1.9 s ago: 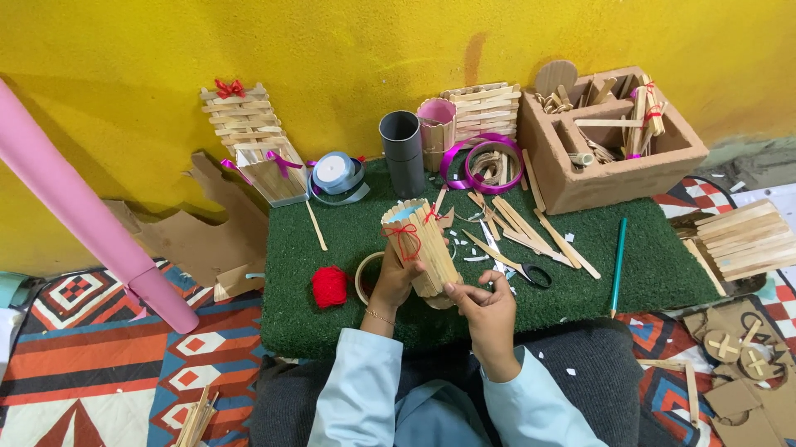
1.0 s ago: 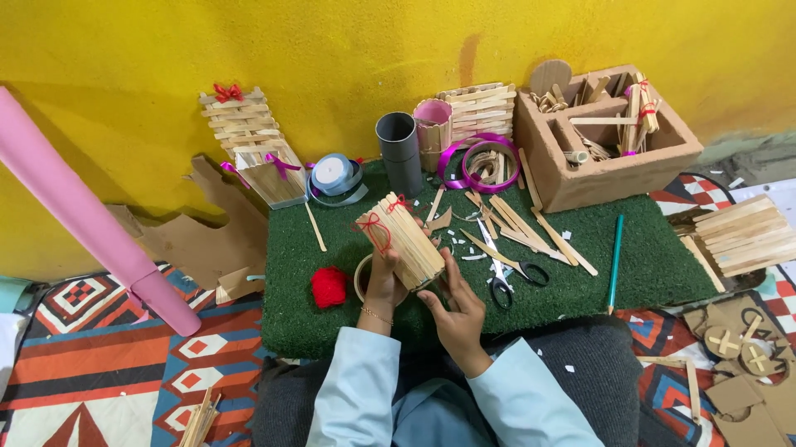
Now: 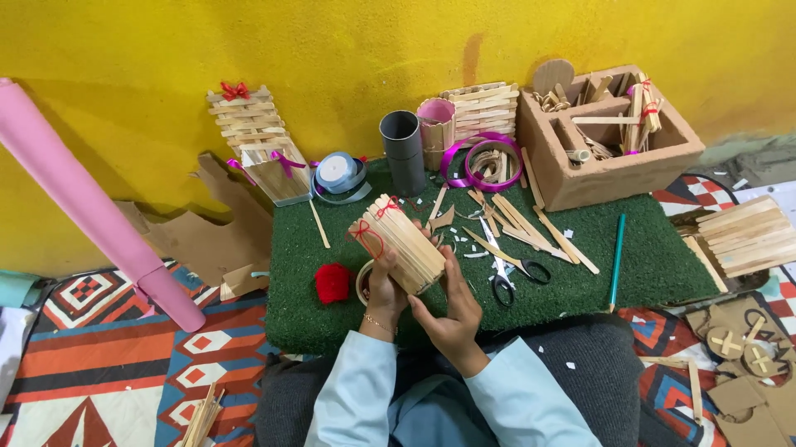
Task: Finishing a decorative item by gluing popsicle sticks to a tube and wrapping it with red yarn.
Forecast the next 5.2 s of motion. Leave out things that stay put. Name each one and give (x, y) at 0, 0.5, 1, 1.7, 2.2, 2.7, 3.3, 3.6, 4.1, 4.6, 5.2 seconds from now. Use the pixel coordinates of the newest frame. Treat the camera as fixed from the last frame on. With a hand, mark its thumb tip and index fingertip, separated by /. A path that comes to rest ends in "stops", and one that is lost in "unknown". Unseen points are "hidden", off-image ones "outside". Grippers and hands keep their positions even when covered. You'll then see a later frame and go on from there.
popsicle-stick tube with red bows: (398, 245) (389, 268) (392, 278) (410, 278) (412, 300) (413, 317) (414, 318) (415, 317) (407, 316) (424, 319) (425, 320)
left hand: (389, 252)/(410, 222) (380, 286)/(393, 234) (392, 294)/(397, 241) (431, 294)/(408, 254) (361, 305)/(370, 249) (391, 317)/(388, 293) (393, 319)/(386, 298) (394, 318)/(389, 296) (379, 315)/(378, 295) (405, 323)/(399, 304) (406, 325)/(399, 304)
right hand: (408, 296)/(453, 255) (411, 315)/(448, 271) (416, 332)/(447, 284) (447, 306)/(457, 260) (447, 321)/(465, 270) (465, 335)/(459, 281) (454, 344)/(457, 286) (450, 343)/(460, 286) (496, 317)/(484, 261) (487, 320)/(467, 256) (485, 324)/(467, 258)

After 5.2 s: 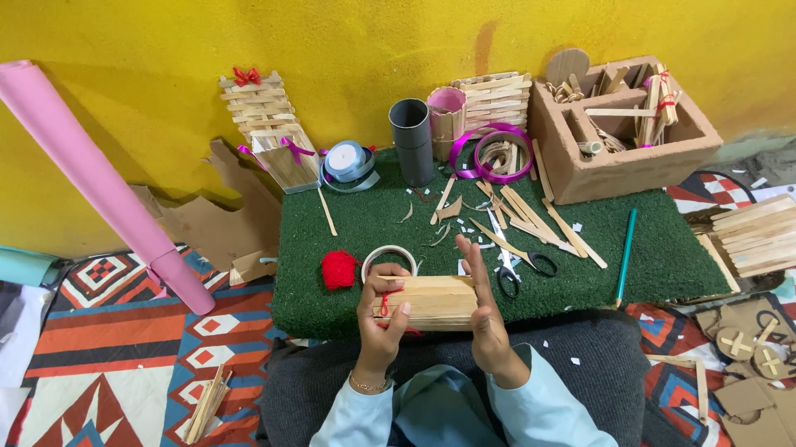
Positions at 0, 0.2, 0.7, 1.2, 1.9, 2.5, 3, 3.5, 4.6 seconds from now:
popsicle-stick tube with red bows: (425, 304) (425, 304) (427, 303) (415, 301) (444, 312) (444, 312) (441, 307) (416, 281) (436, 247)
left hand: (407, 309)/(401, 288) (408, 309)/(401, 288) (410, 308)/(404, 287) (399, 299)/(395, 286) (428, 324)/(423, 301) (428, 323)/(424, 300) (428, 314)/(422, 293) (357, 277)/(344, 202) (424, 253)/(410, 242)
right hand: (484, 308)/(469, 244) (483, 308)/(469, 244) (482, 306)/(470, 243) (508, 269)/(469, 234) (505, 268)/(448, 253) (504, 269)/(449, 252) (496, 265)/(446, 248) (438, 311)/(434, 269) (432, 283)/(458, 232)

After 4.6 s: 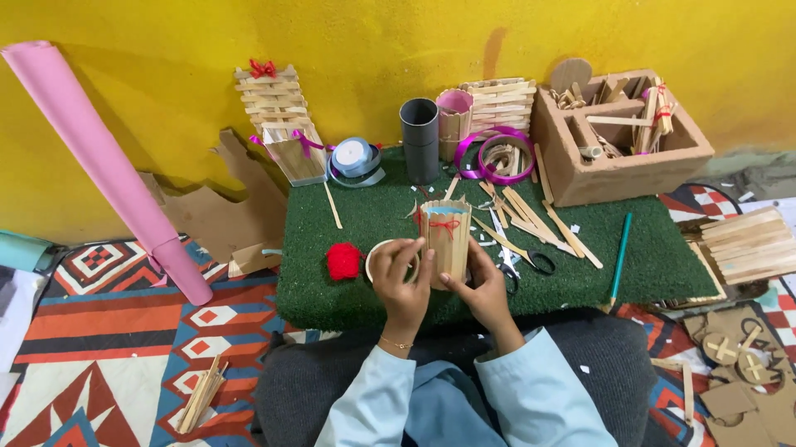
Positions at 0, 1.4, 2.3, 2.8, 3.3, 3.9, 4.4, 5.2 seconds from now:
white tape roll: (389, 262) (389, 262) (392, 243) (367, 204) stops
left hand: (434, 249)/(421, 238) (373, 279)/(364, 257) (397, 255)/(392, 256) (390, 245)/(387, 240) (406, 276)/(405, 278) (403, 279)/(405, 277) (361, 255)/(371, 252) (450, 284)/(457, 270)
right hand: (438, 280)/(465, 233) (444, 256)/(463, 233) (465, 247)/(471, 224) (454, 251)/(466, 225) (460, 253)/(463, 228) (413, 282)/(405, 275) (480, 254)/(480, 249) (486, 291)/(487, 274)

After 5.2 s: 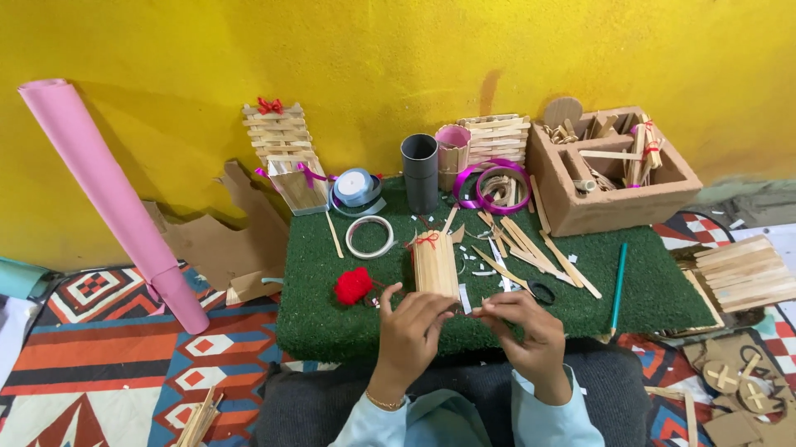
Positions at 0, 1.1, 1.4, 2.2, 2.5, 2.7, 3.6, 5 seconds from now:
black-handled scissors: (514, 279) (511, 272) (523, 275) (460, 295) (445, 309) (454, 306) (491, 299) (420, 344)
left hand: (448, 316)/(454, 302) (407, 321)/(399, 297) (403, 317)/(394, 295) (421, 330)/(419, 319) (427, 335)/(428, 323) (429, 336)/(429, 321) (410, 312)/(409, 308) (410, 314)/(404, 301)
right hand: (483, 323)/(484, 307) (529, 296)/(528, 278) (526, 302)/(529, 275) (436, 326)/(444, 304) (432, 328)/(436, 307) (435, 328)/(442, 306) (460, 320)/(475, 298) (417, 366)/(408, 348)

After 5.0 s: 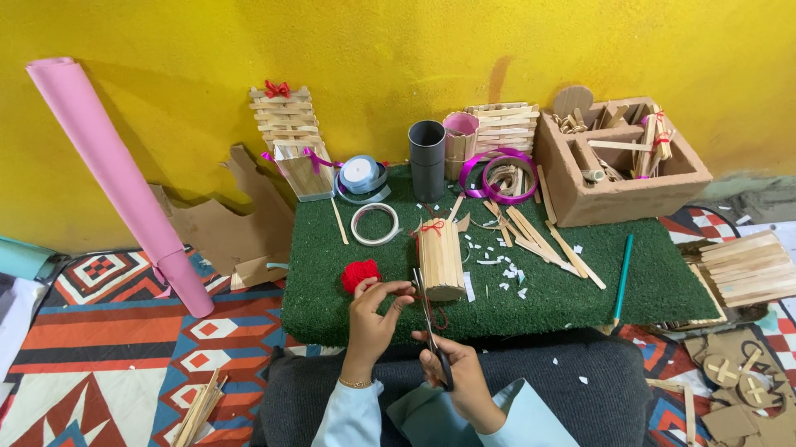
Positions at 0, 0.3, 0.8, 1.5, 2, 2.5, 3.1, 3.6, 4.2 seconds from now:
black-handled scissors: (429, 328) (426, 329) (425, 325) (482, 311) (499, 265) (508, 279) stops
short piece of red yarn: hidden hidden hidden (424, 306) (423, 298) (424, 297) (411, 299) (447, 305) (443, 312)
left hand: (416, 301)/(411, 287) (416, 295)/(426, 297) (421, 294)/(419, 300) (413, 285)/(416, 289) (400, 271)/(410, 275) (399, 271)/(408, 275) (394, 268)/(400, 269) (404, 269)/(405, 275) (416, 320)/(420, 315)
right hand: (422, 353)/(413, 335) (420, 353)/(411, 335) (426, 345)/(410, 332) (469, 309)/(485, 275) (509, 278)/(517, 274) (479, 283)/(479, 277) (418, 321)/(420, 317) (448, 319)/(446, 316) (469, 311)/(463, 308)

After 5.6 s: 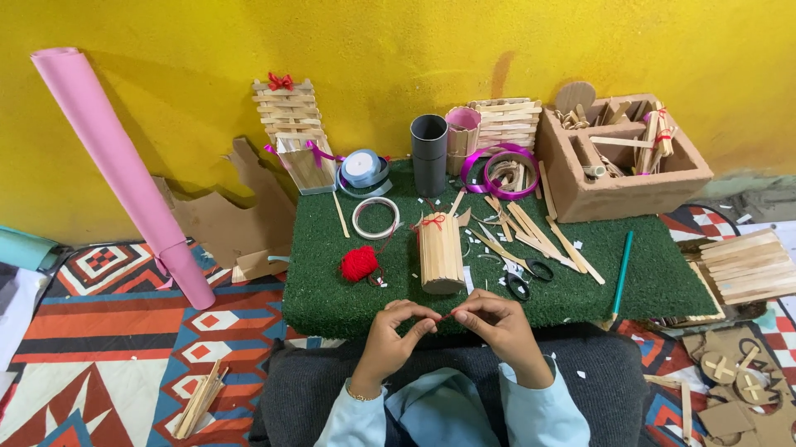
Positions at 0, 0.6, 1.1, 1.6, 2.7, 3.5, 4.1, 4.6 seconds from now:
short piece of red yarn: (444, 317) (433, 312) (428, 309) (432, 315) (446, 316) (446, 313) (444, 323) (443, 323)
left hand: (438, 326)/(439, 322) (426, 317)/(431, 299) (411, 305)/(405, 290) (416, 317)/(416, 305) (435, 319)/(436, 315) (446, 317)/(434, 313) (440, 326)/(441, 302) (441, 329)/(443, 322)
right hand: (457, 316)/(453, 317) (441, 327)/(436, 316) (445, 329)/(439, 321) (454, 322)/(449, 319) (458, 324)/(455, 320) (453, 320)/(454, 312) (445, 329)/(450, 320) (442, 333)/(442, 319)

